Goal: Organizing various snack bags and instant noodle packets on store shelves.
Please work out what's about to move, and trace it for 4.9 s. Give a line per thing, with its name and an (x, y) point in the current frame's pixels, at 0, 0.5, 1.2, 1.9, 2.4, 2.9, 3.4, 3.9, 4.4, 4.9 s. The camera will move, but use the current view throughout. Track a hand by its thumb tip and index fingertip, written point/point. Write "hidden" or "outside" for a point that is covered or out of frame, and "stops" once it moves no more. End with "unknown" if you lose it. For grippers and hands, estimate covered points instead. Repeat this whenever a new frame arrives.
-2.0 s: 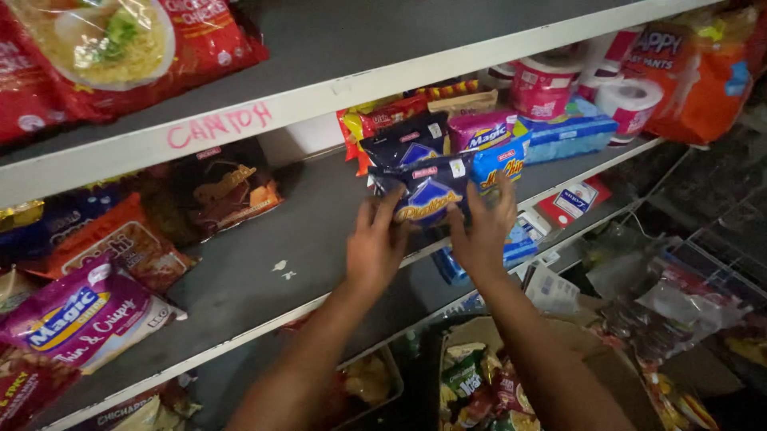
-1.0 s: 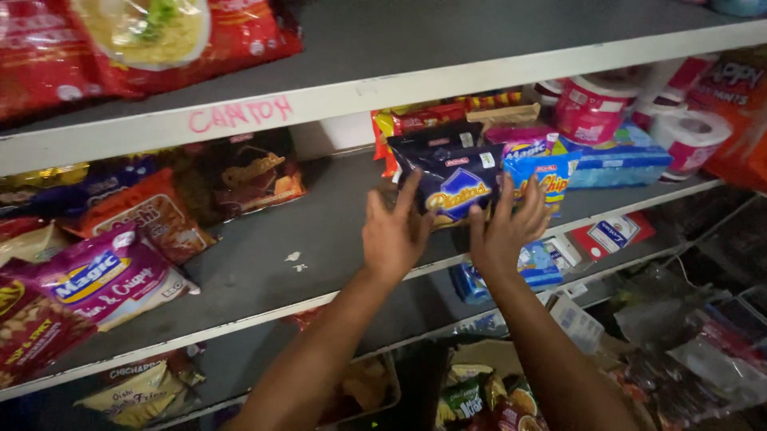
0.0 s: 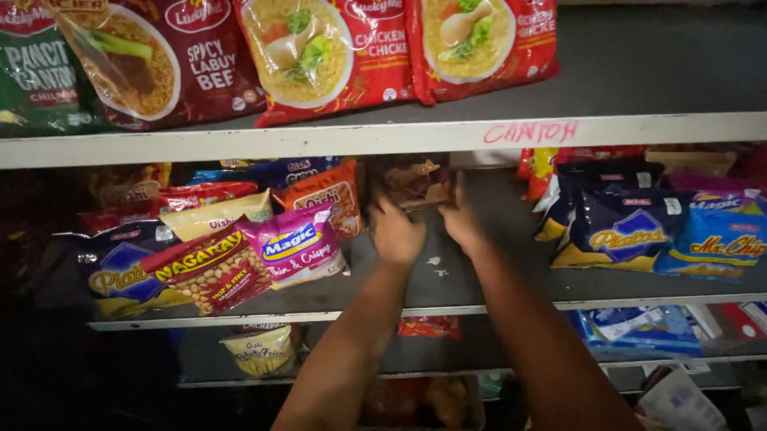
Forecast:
black and maroon Piattos chip bag: (415, 183) (448, 191) (668, 259) (639, 231) (636, 233) (632, 241) stops
navy Piattos chip bag: hidden hidden (436, 159) (436, 159) (436, 159) (436, 159) (420, 178) (423, 178) (472, 166) (497, 162)
left hand: (423, 212)/(371, 182) (403, 188)/(385, 183) (616, 262)/(599, 241) (612, 245)/(572, 220) (625, 252)/(585, 198) (541, 242)/(532, 209) (433, 254)/(409, 214) (414, 226)/(395, 191) (452, 188)/(430, 169) (466, 188)/(465, 174)
right hand: (440, 206)/(463, 170) (480, 218)/(500, 199) (689, 270)/(765, 245) (666, 250)/(731, 223) (681, 271)/(716, 255) (553, 253)/(552, 237) (440, 206)/(435, 186) (445, 198)/(439, 178) (491, 202)/(496, 180) (482, 210)/(496, 169)

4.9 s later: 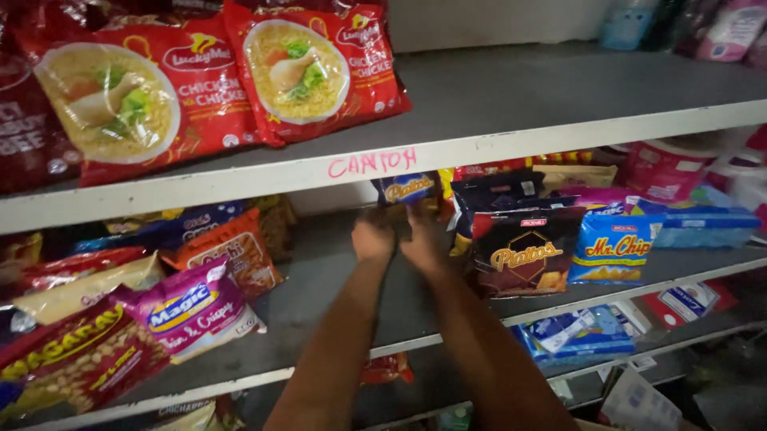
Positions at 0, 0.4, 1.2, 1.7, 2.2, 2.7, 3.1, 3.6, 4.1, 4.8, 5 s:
purple Magic Thin & Crispy bag: (194, 311) (194, 311) (239, 303) (378, 232) (433, 191) (427, 194) (412, 181) stops
orange Oishi prawn crackers bag: (230, 254) (230, 254) (230, 254) (230, 254) (230, 254) (230, 254) (230, 254) (247, 254) (303, 254) (431, 201) (434, 197)
left hand: (384, 220)/(382, 207) (370, 242)/(369, 228) (231, 342)/(204, 328) (377, 274)/(376, 257) (419, 221)/(423, 200) (421, 227)/(423, 205) (371, 273)/(374, 253) (246, 306)/(197, 283) (301, 304)/(275, 266) (431, 238)/(416, 201) (435, 236)/(420, 201)
right hand: (406, 239)/(410, 198) (381, 231)/(381, 221) (267, 317)/(281, 280) (402, 262)/(407, 247) (431, 239)/(434, 209) (425, 249)/(431, 215) (398, 268)/(396, 249) (272, 283)/(282, 236) (326, 285)/(337, 253) (447, 246)/(468, 209) (444, 250)/(449, 211)

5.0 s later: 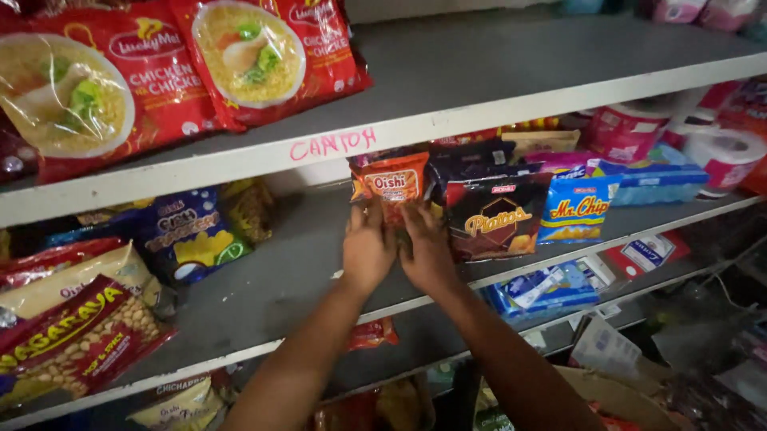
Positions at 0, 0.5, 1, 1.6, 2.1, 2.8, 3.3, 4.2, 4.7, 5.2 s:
orange Oishi prawn crackers bag: (393, 188) (392, 186) (393, 169) stops
red Nagaraya cracker nuts bag: (78, 339) (78, 339) (78, 339) (66, 343) (137, 331) (388, 214) (411, 204) stops
blue Oishi Fish Crackers bag: (189, 233) (189, 233) (189, 233) (189, 233) (189, 233) (189, 233) (189, 233) (189, 233) (192, 242) (272, 257)
left hand: (392, 228)/(375, 194) (393, 232)/(376, 199) (348, 264)/(341, 237) (56, 381)/outside (107, 383)/(67, 365) (371, 245)/(362, 211) (394, 231)/(394, 196) (222, 297)/(188, 263) (204, 307)/(154, 274) (252, 306)/(208, 257)
right hand: (402, 242)/(404, 203) (388, 249)/(394, 208) (367, 259)/(359, 235) (147, 344)/(136, 299) (160, 347)/(169, 294) (402, 257)/(425, 208) (413, 254)/(414, 221) (261, 282)/(264, 250) (231, 260)/(237, 244) (317, 266)/(328, 249)

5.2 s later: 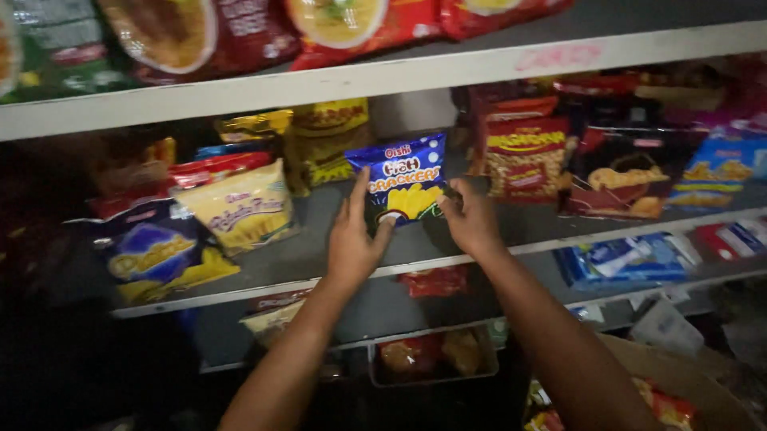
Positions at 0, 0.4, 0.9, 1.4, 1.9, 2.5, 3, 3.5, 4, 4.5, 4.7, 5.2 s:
blue Oishi Fish Crackers bag: (401, 182) (506, 175) (550, 154) (543, 147) stops
cream Oishi Potato Fries bag: (240, 211) (240, 211) (240, 211) (240, 211) (240, 211) (254, 205) (362, 206) (572, 175) (591, 173) (611, 175) (619, 173) (615, 180)
left hand: (393, 223)/(361, 171) (496, 213)/(494, 161) (546, 188)/(553, 133) (523, 196)/(528, 148) (335, 217)/(305, 190) (245, 232)/(195, 214) (358, 233)/(340, 205) (562, 208)/(568, 163) (592, 201)/(598, 153) (616, 206)/(635, 154) (618, 205)/(639, 152) (582, 202)/(584, 157)
right hand: (441, 197)/(451, 183) (541, 204)/(562, 174) (572, 199)/(592, 154) (567, 193)/(595, 160) (376, 220)/(374, 201) (283, 241)/(293, 193) (382, 240)/(394, 216) (596, 206)/(622, 180) (623, 203)/(664, 164) (645, 204)/(682, 170) (651, 202)/(686, 171) (603, 197)/(641, 165)

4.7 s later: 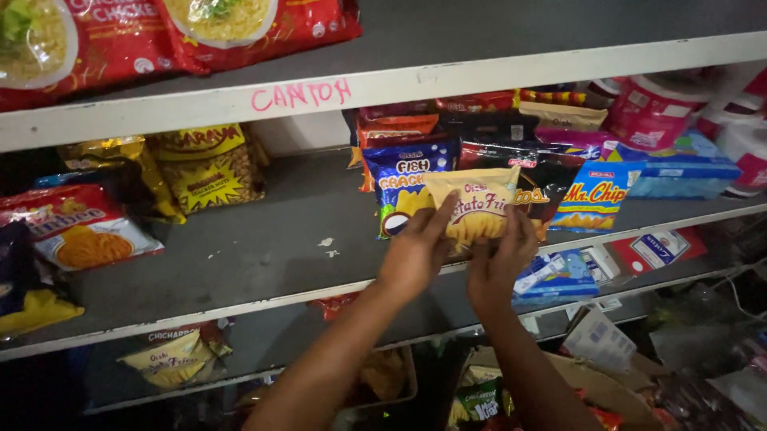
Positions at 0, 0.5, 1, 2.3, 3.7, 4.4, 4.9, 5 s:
cream Oishi Potato Fries bag: (472, 207) (484, 218) stops
red and white Rinbee bag: (78, 227) (78, 227) (78, 227) (260, 231) (410, 215) (403, 228) stops
navy Piattos chip bag: (24, 285) (24, 285) (24, 285) (24, 285) (24, 285) (24, 285) (58, 285) (85, 282)
left hand: (446, 245)/(450, 194) (391, 248)/(378, 204) (99, 260)/(61, 235) (203, 266)/(165, 225) (308, 253)/(300, 220) outside outside outside
right hand: (481, 239)/(506, 209) (411, 242)/(438, 210) (148, 266)/(142, 248) (263, 253)/(279, 234) (357, 239)/(363, 214) (81, 302)/(77, 287) (17, 335)/(24, 289) (16, 331)/(37, 280)

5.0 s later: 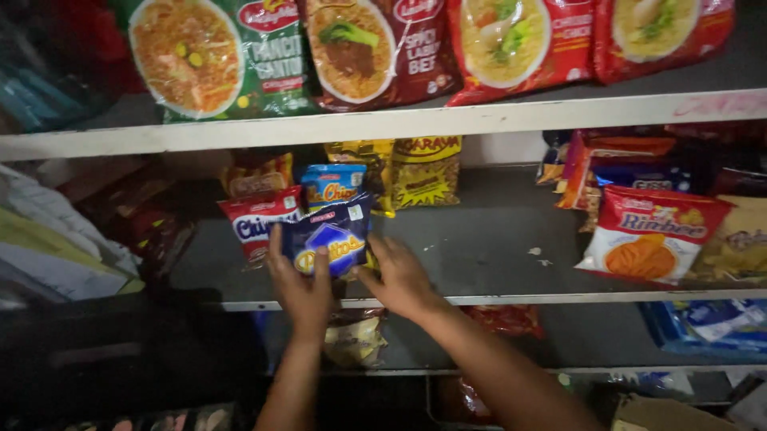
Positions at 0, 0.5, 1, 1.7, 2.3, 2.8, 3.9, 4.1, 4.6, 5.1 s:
navy Piattos chip bag: (328, 244) (422, 231) outside outside outside outside outside outside hidden hidden
red Chippy bag: (258, 224) (258, 224) (258, 224) (258, 224) (258, 224) (258, 224) (258, 224) (258, 224) (244, 223) (345, 234)
left hand: (323, 249)/(275, 227) (406, 255)/(373, 231) outside outside outside outside (538, 230)/(535, 219) (435, 248)/(433, 239) (271, 244)/(198, 234) (342, 256)/(323, 231)
right hand: (352, 271)/(363, 233) (455, 263)/(483, 225) outside outside outside outside (619, 228)/(609, 214) (500, 240)/(493, 230) (354, 250)/(357, 220) (370, 255)/(375, 234)

